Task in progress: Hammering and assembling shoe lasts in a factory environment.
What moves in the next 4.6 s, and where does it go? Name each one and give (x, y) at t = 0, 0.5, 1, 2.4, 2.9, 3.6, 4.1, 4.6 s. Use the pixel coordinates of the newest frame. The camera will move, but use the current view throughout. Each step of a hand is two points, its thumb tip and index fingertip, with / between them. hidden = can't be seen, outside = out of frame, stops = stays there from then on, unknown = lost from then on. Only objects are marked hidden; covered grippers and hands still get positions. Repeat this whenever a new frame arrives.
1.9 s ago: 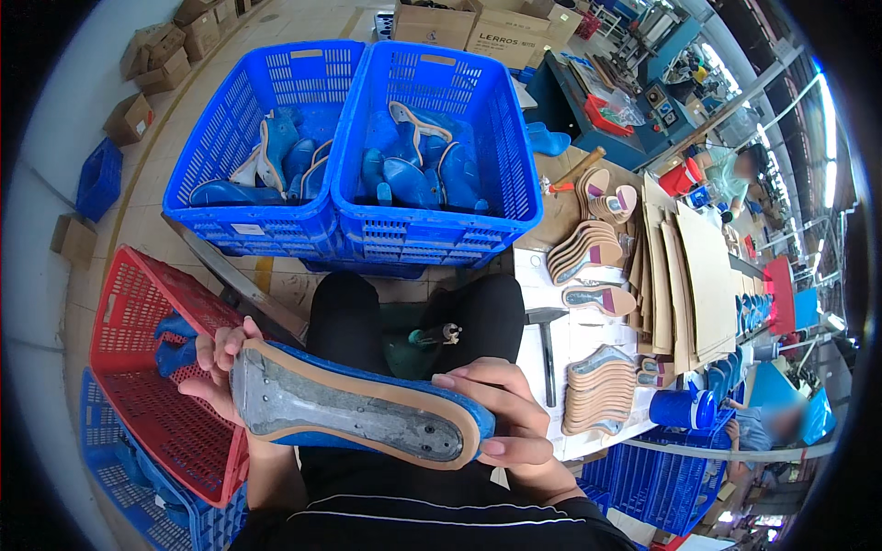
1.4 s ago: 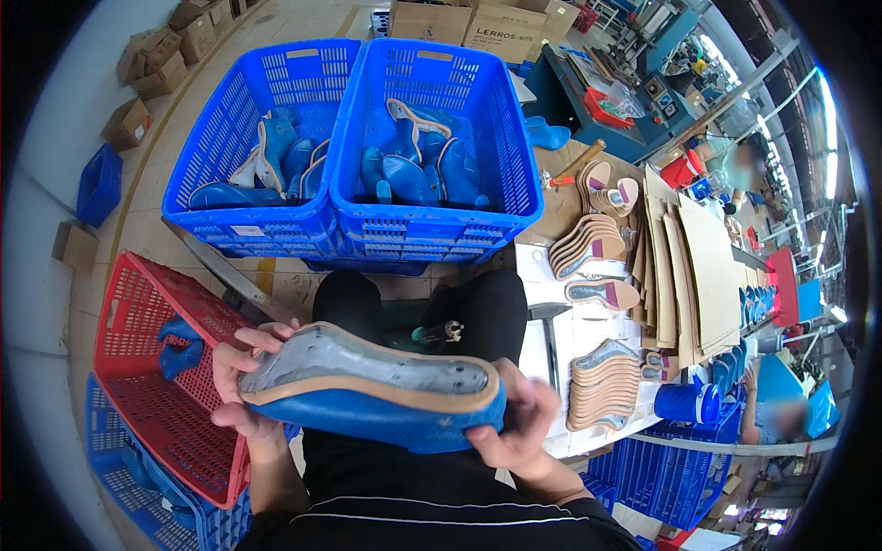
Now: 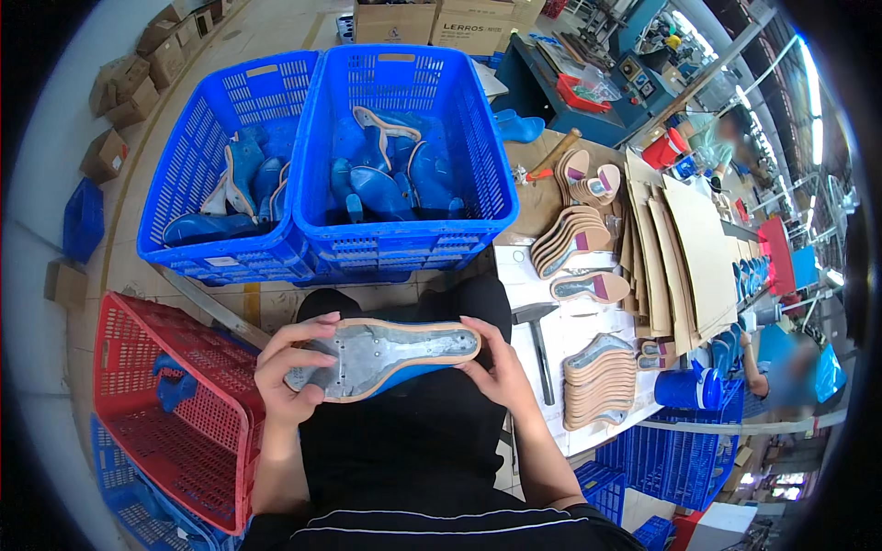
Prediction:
blue shoe last: (386, 372) (378, 370) (386, 351) (384, 341) (410, 353) (390, 362) stops
tan and grey insole: (382, 353) (371, 352) (359, 275) hidden (592, 272) stops
tan and grey insole: (575, 245) (575, 245) (575, 245) (595, 272) (407, 336) (392, 346) stops
left hand: (334, 408)/(333, 355) (355, 414)/(337, 352) (323, 345)/(269, 271) (337, 313)/(327, 300) (382, 394)/(371, 320) (350, 394)/(363, 335) (356, 395)/(371, 349) (344, 406)/(366, 352)
right hand: (451, 368)/(462, 320) (410, 375)/(398, 314) (430, 323)/(429, 292) (598, 300)/(612, 290) (477, 319)/(463, 299) (445, 373)/(456, 323) (448, 374)/(451, 322) (470, 346)/(447, 323)

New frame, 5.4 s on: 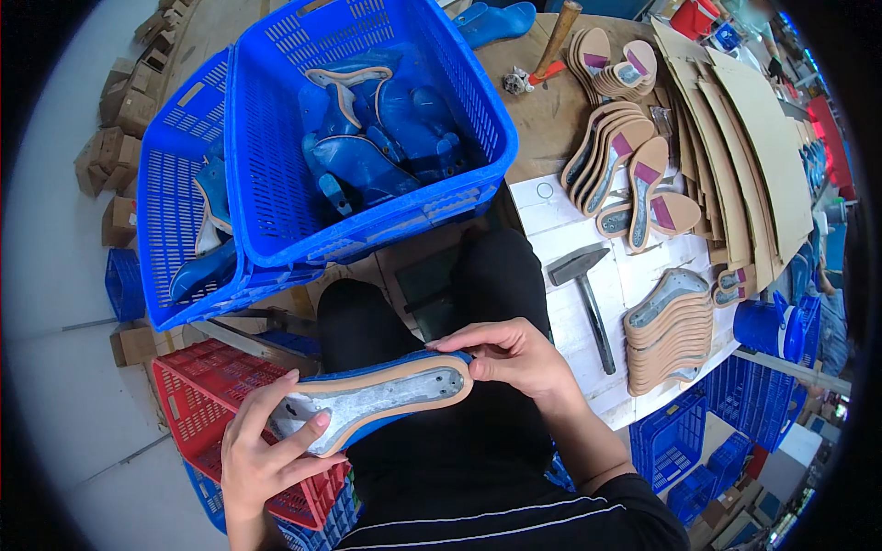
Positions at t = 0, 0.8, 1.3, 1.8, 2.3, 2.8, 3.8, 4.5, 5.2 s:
blue shoe last: (369, 409) (366, 413) (344, 416) (358, 405) (356, 405) (342, 428) (373, 407) (380, 404) (380, 406)
tan and grey insole: (369, 398) (364, 400) (329, 405) (346, 394) (344, 396) (329, 415) (373, 392) (381, 391) (381, 395)
left hand: (340, 463)/(329, 419) (329, 459)/(332, 420) (345, 447)/(335, 412) (329, 422)/(298, 385) (326, 421)/(300, 395) (350, 470)/(302, 416) (363, 440)/(343, 398) (358, 442)/(340, 401) (353, 439)/(342, 402)
right hand: (466, 372)/(438, 343) (466, 421)/(423, 333) (376, 442)/(354, 352) (379, 436)/(355, 352) (375, 437)/(351, 353) (376, 440)/(350, 362) (477, 372)/(438, 342) (481, 359)/(436, 337) (475, 371)/(438, 353)

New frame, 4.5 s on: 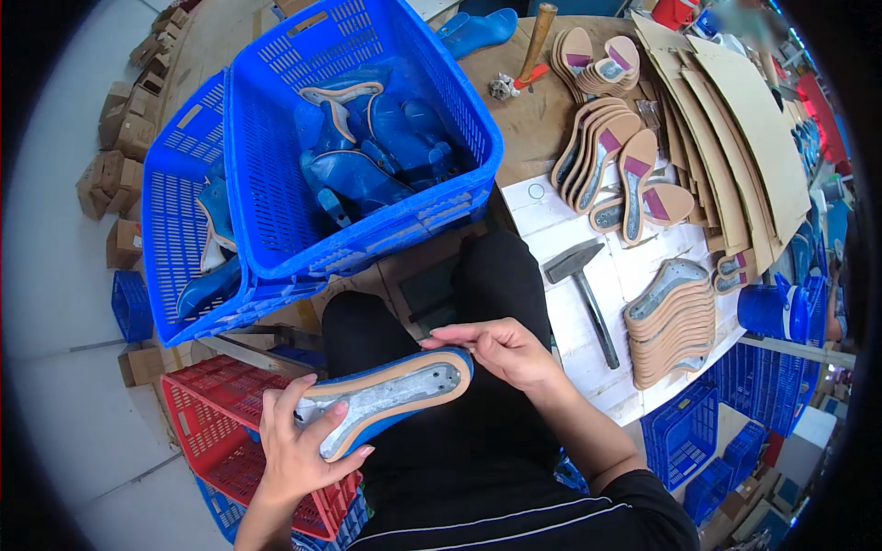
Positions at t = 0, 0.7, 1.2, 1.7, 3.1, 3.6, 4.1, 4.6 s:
blue shoe last: (383, 405) (383, 407) (391, 407) (385, 408) (384, 409) (381, 399) (365, 391) (355, 445)
tan and grey insole: (383, 393) (383, 397) (389, 393) (380, 395) (378, 395) (381, 379) (366, 371) (329, 401)
black hammer: (586, 292) (586, 292) (585, 277) (578, 377) (538, 338) (588, 276) (581, 294) (581, 294)
left hand: (364, 446)/(344, 404) (359, 443)/(346, 404) (366, 445)/(360, 404) (369, 440)/(358, 405) (370, 442)/(361, 403) (325, 413)/(283, 362) (298, 387)/(262, 351) (269, 400)/(251, 382)
right hand: (478, 356)/(434, 337) (473, 368)/(437, 352) (586, 303)/(599, 291) (539, 402)/(552, 378) (552, 380)/(570, 360) (589, 301)/(599, 289) (459, 402)/(451, 333) (422, 466)/(428, 389)

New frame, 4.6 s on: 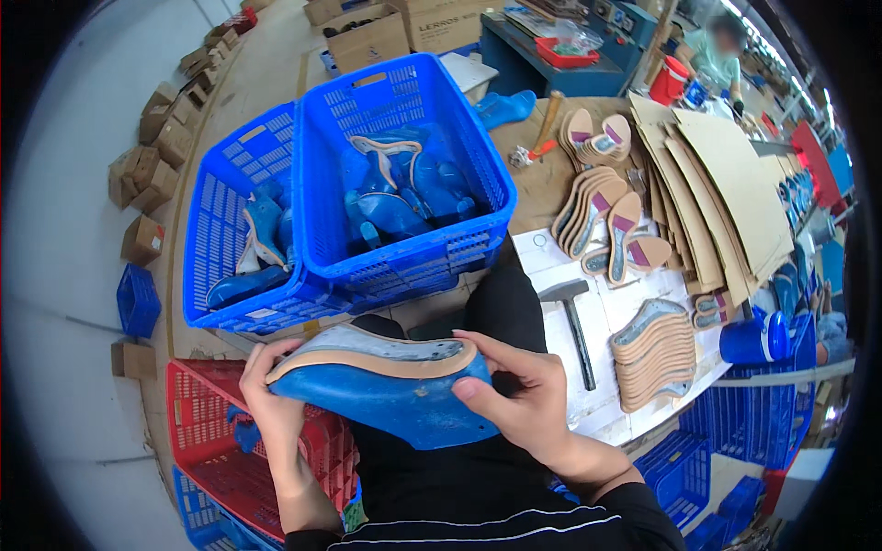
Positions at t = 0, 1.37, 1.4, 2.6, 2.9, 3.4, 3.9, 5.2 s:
blue shoe last: (386, 395) (353, 387) (352, 387) (403, 490) (407, 491) (387, 420) (387, 420) (407, 379)
tan and grey insole: (372, 353) (281, 350) (281, 348) (375, 468) (376, 462) (340, 369) (343, 369) (403, 364)
left hand: (303, 366)/(294, 344) (286, 371)/(273, 354) (284, 369)/(271, 352) (277, 550)/(346, 495) (284, 550)/(348, 503) (326, 429)/(328, 377) (326, 414)/(310, 354) (397, 422)/(364, 357)
right hand: (451, 391)/(460, 332) (456, 375)/(441, 393) (454, 377)/(440, 401) (425, 412)/(424, 428) (423, 419)/(423, 442) (445, 395)/(435, 436) (454, 384)/(443, 408) (462, 368)/(464, 321)

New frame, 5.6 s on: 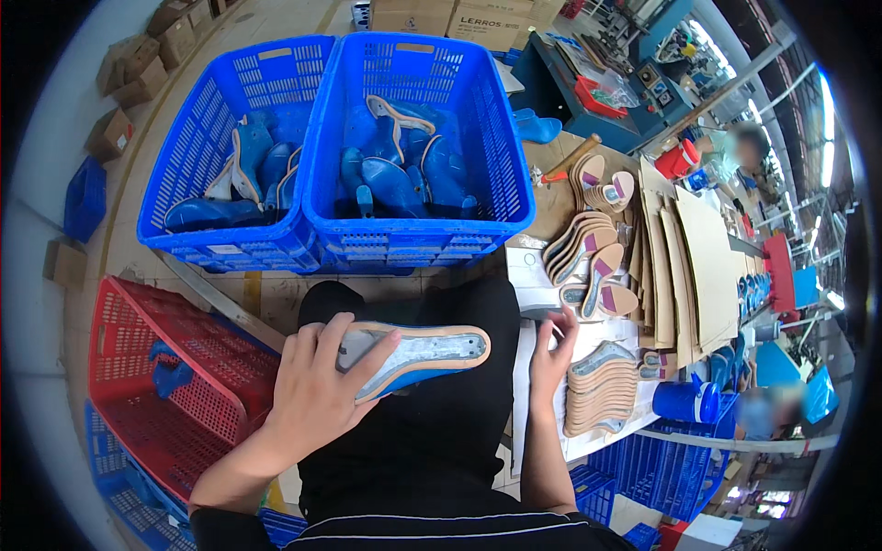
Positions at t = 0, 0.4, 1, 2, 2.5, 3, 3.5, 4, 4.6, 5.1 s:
blue shoe last: (407, 366) (414, 366) (412, 363) (413, 369) (394, 370) (405, 362) (351, 335) (325, 301) (223, 164) (214, 188)
tan and grey insole: (407, 350) (413, 351) (408, 347) (405, 355) (380, 359) (388, 350) hidden hidden hidden (174, 169)
black hammer: (540, 317) (553, 337) (528, 340) (556, 329) (543, 339) (546, 345) stops
left hand: (379, 391)/(386, 334) (380, 388)/(395, 333) (377, 387)/(393, 327) (385, 396)/(367, 324) (347, 414)/(303, 339) (337, 413)/(298, 343) (273, 278)/(267, 268) (241, 238)/(240, 227) (216, 128)/(201, 129) (188, 157)/(182, 154)
right hand: (541, 327)/(563, 308) (546, 334)/(550, 333) (520, 356)/(529, 364) (540, 336)/(540, 347) (543, 344)/(555, 333) (470, 373)/(483, 327) (431, 359)/(394, 399) (406, 343)/(372, 362) (482, 343)/(456, 322) (454, 339)/(427, 330)

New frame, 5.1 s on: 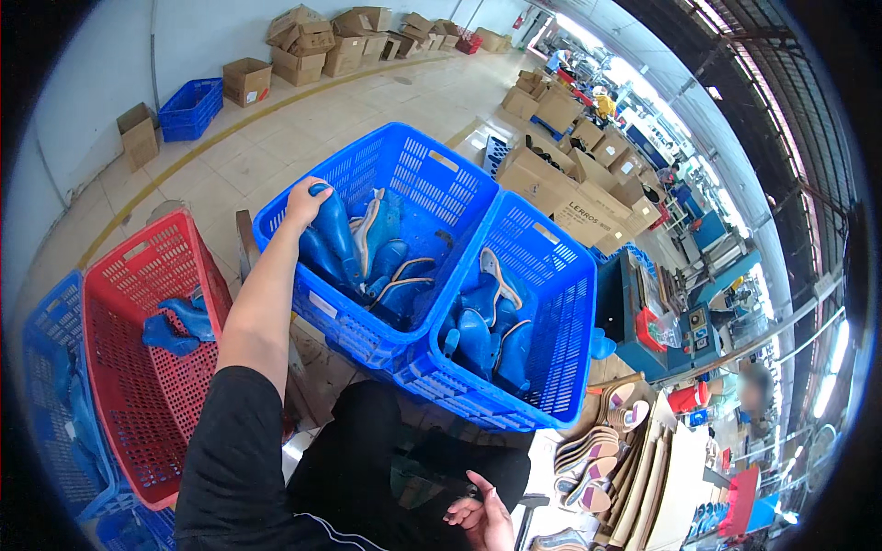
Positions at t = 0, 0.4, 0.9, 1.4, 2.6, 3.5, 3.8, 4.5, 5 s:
blue shoe last: (335, 237) (345, 237) (332, 225) (332, 225) (356, 229) (367, 234) stops
left hand: (332, 191)/(328, 183) (325, 203)/(324, 175) (276, 247)/(278, 232) (171, 333)/(168, 336) (364, 207)/(352, 176) (386, 212)/(375, 197) (389, 221)/(382, 204) (389, 215)/(375, 199) (391, 218)/(373, 199)
right hand: (497, 489)/(471, 473) (483, 490)/(456, 476) (514, 493)/(501, 484) (507, 472)/(469, 492) (473, 478)/(454, 493) stops

